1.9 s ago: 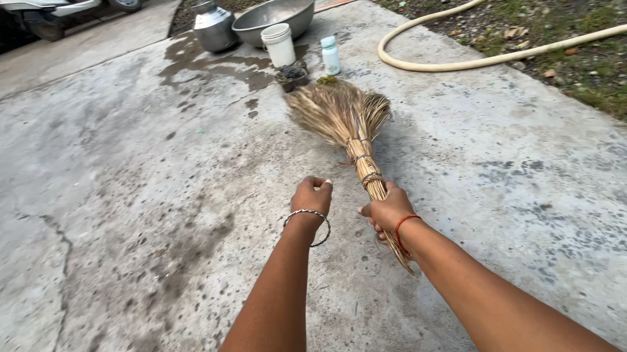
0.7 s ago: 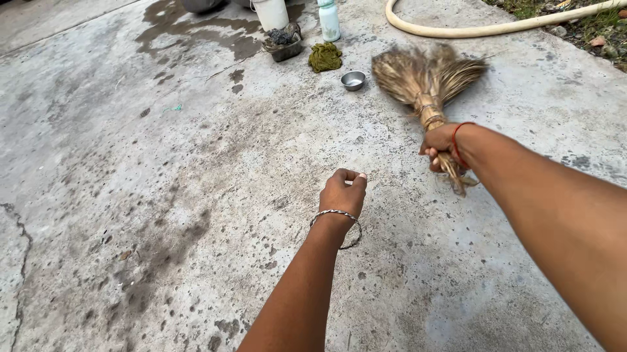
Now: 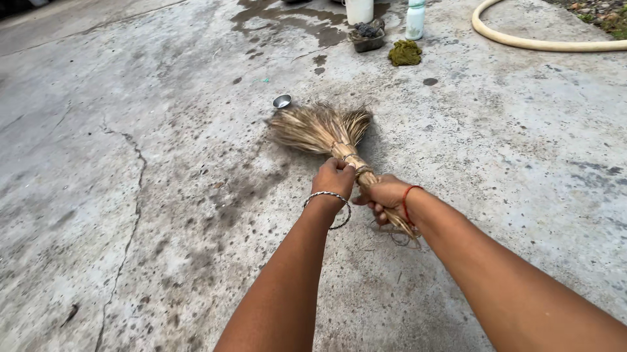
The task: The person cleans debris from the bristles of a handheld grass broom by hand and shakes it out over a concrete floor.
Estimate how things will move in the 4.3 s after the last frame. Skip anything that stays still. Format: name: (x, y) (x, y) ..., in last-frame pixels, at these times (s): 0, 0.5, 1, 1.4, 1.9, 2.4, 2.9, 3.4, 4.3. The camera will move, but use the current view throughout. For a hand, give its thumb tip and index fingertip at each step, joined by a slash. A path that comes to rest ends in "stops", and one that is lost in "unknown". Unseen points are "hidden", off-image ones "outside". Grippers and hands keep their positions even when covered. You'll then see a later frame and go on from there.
grass broom: (341, 149) (387, 160) (225, 192) (225, 155) (329, 116) (261, 144) (388, 142) (278, 139) (259, 160)
small steel bowl: (282, 102) (268, 108) (268, 108) (268, 108) (379, 60) (394, 58) stops
left hand: (351, 165)/(346, 169) (326, 176)/(326, 180) (260, 176)/(260, 179) (239, 175)/(238, 177) (269, 169)/(268, 171) (275, 163)/(272, 167) (322, 179)/(316, 187) (317, 172)/(303, 170) (251, 187)/(232, 195)
right hand: (355, 201)/(363, 197) (381, 207)/(380, 210) (280, 239)/(285, 229) (259, 185)/(264, 185) (314, 148)/(322, 154) (286, 176)/(298, 176) (369, 189)/(374, 190) (335, 169)/(333, 177) (369, 149)/(365, 146)

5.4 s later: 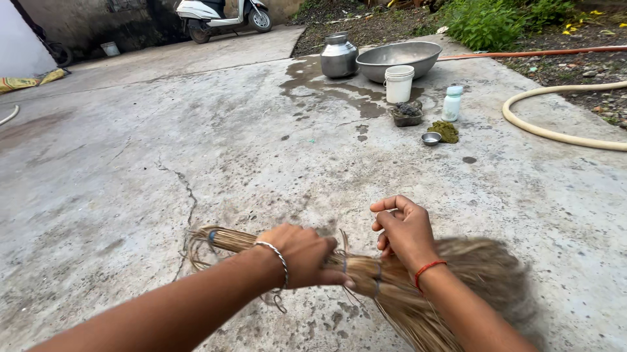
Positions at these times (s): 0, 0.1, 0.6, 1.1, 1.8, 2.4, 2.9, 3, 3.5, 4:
grass broom: (382, 279) (380, 301) (233, 219) (267, 271) (356, 280) (217, 195) (161, 243) (142, 311) (183, 206) (232, 260)
left hand: (349, 289)/(315, 265) (344, 309)/(311, 280) (223, 242)/(195, 261) (244, 280)/(213, 274) (296, 283)/(267, 288) (216, 231)/(244, 241) (108, 200)/(105, 202) (102, 187)/(100, 191) (176, 190)/(152, 198) (202, 185)/(181, 192)
right hand: (380, 214)/(374, 209) (371, 224)/(365, 219) (359, 249)/(352, 244) (312, 244)/(308, 243) (288, 272)/(284, 268) (236, 236)/(255, 257) (193, 259)/(211, 222) (170, 301)/(203, 271) (202, 211)/(211, 191) (249, 246)/(249, 229)

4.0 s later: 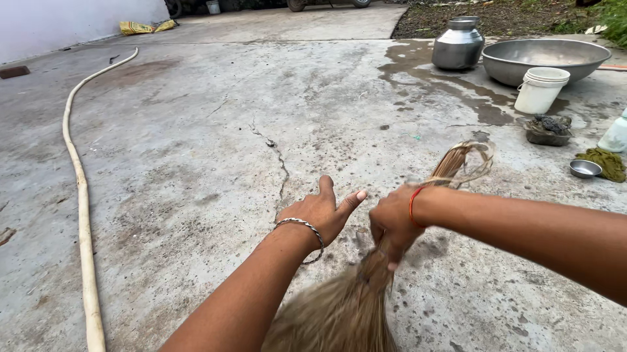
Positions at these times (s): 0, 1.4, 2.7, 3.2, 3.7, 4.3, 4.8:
grass broom: (368, 280) (373, 268) (375, 208) (289, 281) (348, 174) (350, 221) (292, 198)
left hand: (364, 195)/(326, 192) (354, 171)/(329, 163) (358, 200)/(329, 173) (335, 211)/(309, 173) (335, 204)/(301, 182) (371, 200)/(331, 185) (382, 176)/(357, 166)
right hand: (396, 272)/(387, 249) (399, 257)/(402, 230) (409, 205)/(416, 179) (345, 262)/(354, 231) (371, 192)/(388, 174) (385, 217)/(389, 196) (380, 205)/(378, 183)

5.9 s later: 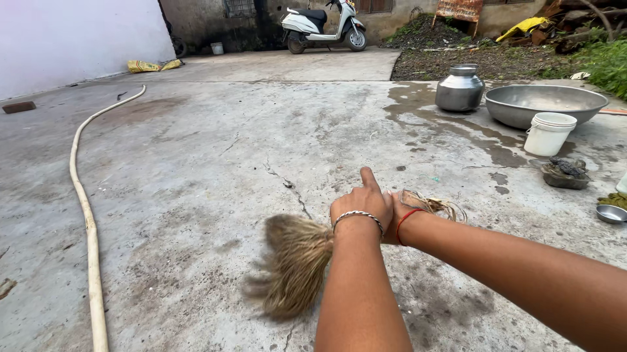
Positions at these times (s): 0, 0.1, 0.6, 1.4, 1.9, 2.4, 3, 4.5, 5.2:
grass broom: (325, 240) (322, 226) (297, 329) (249, 327) (206, 262) (276, 224) (270, 277) (289, 314) (244, 312)
left hand: (385, 192)/(361, 177) (375, 183)/(352, 177) (330, 210)/(312, 202) (273, 249)/(250, 241) (251, 264)/(231, 249) (240, 282)/(217, 280) (253, 276)/(232, 263) (249, 289)/(235, 268) (182, 333)/(166, 303)
right hand: (376, 235)/(389, 226) (376, 226)/(392, 215) (326, 309)/(325, 276) (292, 299)/(298, 273) (269, 272)/(288, 259) (292, 236)/(307, 228) (310, 259)/(318, 244) (324, 278)/(331, 253) (287, 284)/(299, 259)

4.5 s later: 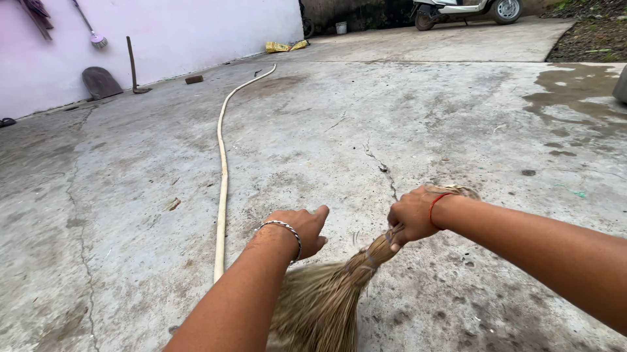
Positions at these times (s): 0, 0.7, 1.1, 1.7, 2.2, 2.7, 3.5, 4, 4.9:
grass broom: (355, 274) (318, 261) (297, 253) (303, 259) (245, 350) (304, 228) (182, 305) (316, 202) (349, 207)
long cream hose: (224, 181) (224, 181) (224, 181) (199, 204) (184, 198) (188, 199) (172, 206) (177, 205) (225, 176)
left hand: (323, 241)/(316, 222) (270, 258)/(263, 234) (224, 347)/(205, 332) outside (142, 319)/(121, 319) (151, 315)/(135, 312) (132, 303)/(109, 309) (106, 340)/(81, 331) (251, 222)/(251, 205)
right hand: (393, 253)/(405, 233) (357, 248)/(374, 231) (337, 254)/(365, 250) (360, 272)/(354, 254) (319, 331)/(310, 309) (322, 252)/(345, 245) (206, 316)/(225, 301) (321, 217)/(343, 231) (369, 216)/(389, 210)

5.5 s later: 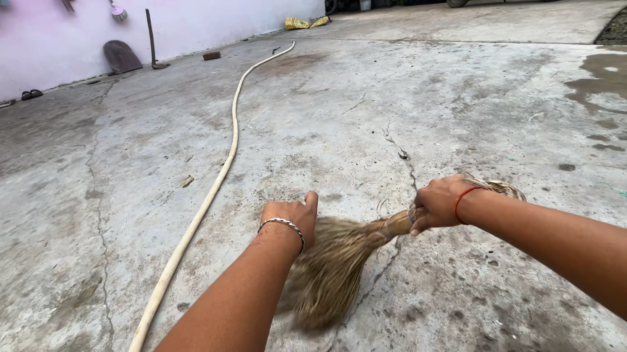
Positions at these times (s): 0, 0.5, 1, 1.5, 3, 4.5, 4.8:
grass broom: (370, 235) (360, 226) (415, 195) (417, 254) (392, 288) (491, 276) (407, 274)
left hand: (303, 224)/(304, 205) (305, 221)/(307, 205) (319, 225)/(318, 204) (334, 221)/(323, 206) (385, 218)/(380, 179) (461, 288)/(427, 268) (398, 289)/(376, 268)
right hand: (411, 238)/(429, 217) (403, 207)/(433, 211) (451, 168)/(482, 184) (445, 197)/(482, 203) (435, 221)/(472, 226) (392, 188)/(385, 160) (403, 196)/(396, 165)

